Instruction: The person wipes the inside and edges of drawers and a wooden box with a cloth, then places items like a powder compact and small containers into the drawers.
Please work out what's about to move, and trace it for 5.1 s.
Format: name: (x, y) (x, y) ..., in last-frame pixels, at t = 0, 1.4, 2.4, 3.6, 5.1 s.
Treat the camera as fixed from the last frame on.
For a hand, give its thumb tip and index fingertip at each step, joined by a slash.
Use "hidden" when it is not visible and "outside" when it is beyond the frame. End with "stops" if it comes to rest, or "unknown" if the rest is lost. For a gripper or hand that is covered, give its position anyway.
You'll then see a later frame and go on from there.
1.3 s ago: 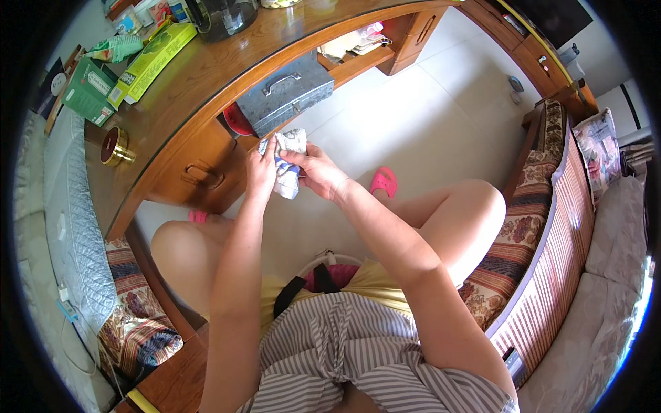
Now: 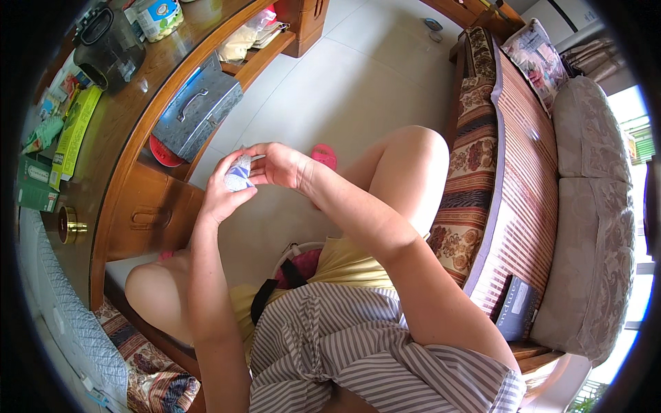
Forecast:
white and blue cloth: (239, 173) (136, 117) (99, 159) (130, 126) (145, 115)
round maroon and gold compact: (70, 225) (70, 225) (69, 254) (75, 213) (84, 194)
left hand: (253, 190)/(242, 149) (146, 196)/(108, 188) (77, 249)/(54, 266) (88, 206)/(57, 218) (98, 186)/(61, 198)
right hand: (244, 148)/(239, 156) (130, 118)/(137, 94) (103, 170)/(94, 159) (133, 133)/(127, 127) (151, 120)/(143, 112)

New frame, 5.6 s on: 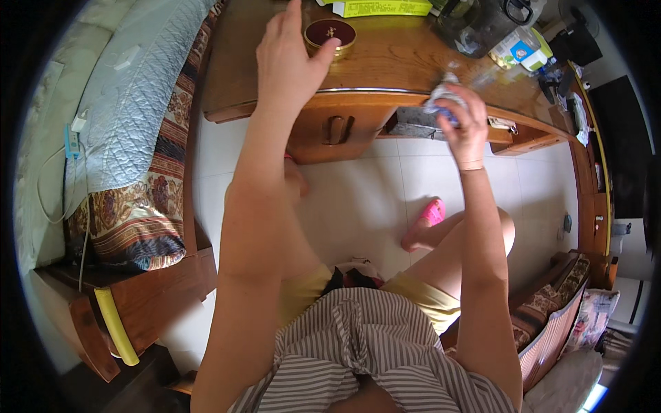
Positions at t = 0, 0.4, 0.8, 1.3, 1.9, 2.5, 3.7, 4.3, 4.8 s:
white and blue cloth: (445, 100) (496, 126) (401, 88) (495, 130) (412, 124) (403, 121) (437, 116) (424, 115) (424, 115)
round maroon and gold compact: (329, 37) (323, 36) (323, 36) (323, 36) (323, 36) (323, 36) (323, 39) (367, 55) (442, 188)
left hand: (328, 39)/outside (307, 32)/(304, 4) (360, 44)/(372, 27) (391, 70)/(410, 62) (382, 120)/(398, 112) (392, 115)/(408, 112) (336, 52)/(307, 10) (378, 74)/(363, 20) (431, 207)/(461, 153)
right hand: (440, 116)/(439, 104) (489, 121)/(495, 115) (385, 112)/(389, 95) (477, 129)/(484, 126) (377, 130)/(376, 120) (398, 127)/(395, 117) (422, 113)/(434, 101) (385, 178)/(383, 159) (459, 209)/(454, 188)

